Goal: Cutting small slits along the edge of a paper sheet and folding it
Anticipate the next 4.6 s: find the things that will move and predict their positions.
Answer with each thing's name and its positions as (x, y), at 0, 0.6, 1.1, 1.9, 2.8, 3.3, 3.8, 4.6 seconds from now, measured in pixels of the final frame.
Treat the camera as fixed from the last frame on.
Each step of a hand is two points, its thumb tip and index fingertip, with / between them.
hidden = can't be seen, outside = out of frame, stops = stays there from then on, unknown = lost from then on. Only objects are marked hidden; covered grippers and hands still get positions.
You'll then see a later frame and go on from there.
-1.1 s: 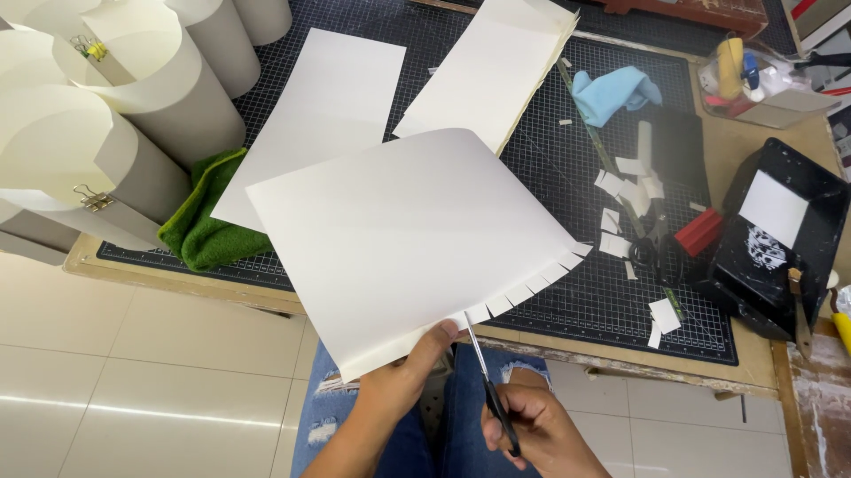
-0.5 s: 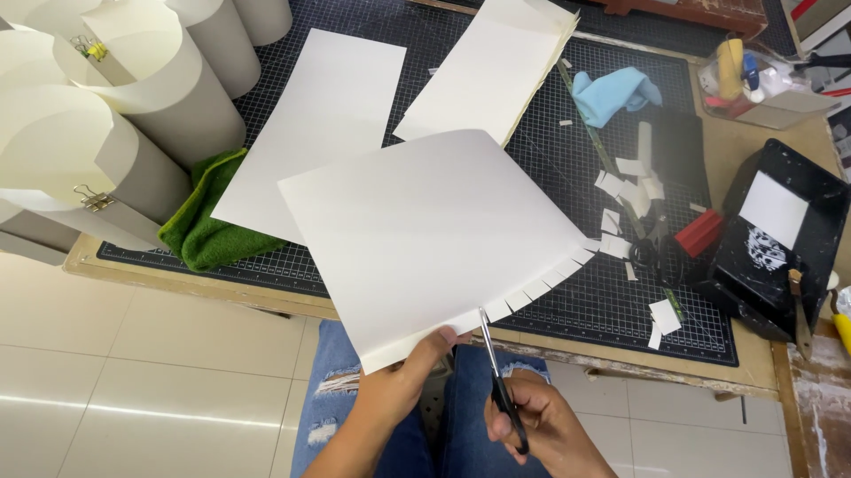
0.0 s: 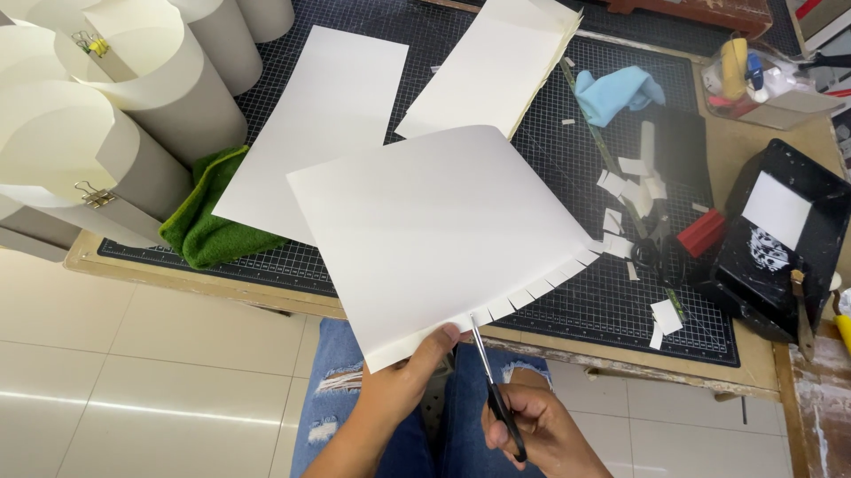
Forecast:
white paper sheet with slit edge: (436, 236) (438, 237) (451, 232) (453, 231) (472, 222) (472, 221) (471, 220) (489, 217)
left hand: (449, 331)/(444, 308) (450, 329)/(440, 304) (445, 327)/(449, 316) (452, 324)/(460, 327) (447, 324)/(455, 314) stops

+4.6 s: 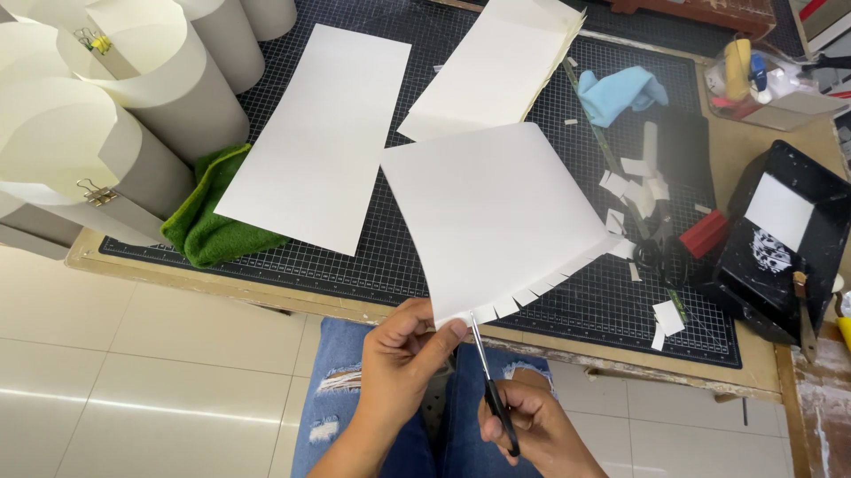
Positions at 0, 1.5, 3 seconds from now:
white paper sheet with slit edge: (492, 216) (482, 207) (499, 56)
left hand: (461, 328)/(461, 315) (431, 270)/(442, 285) (440, 132)/(436, 119)
right hand: (479, 412)/(487, 434) (476, 414)/(477, 426) (493, 402)/(497, 402)

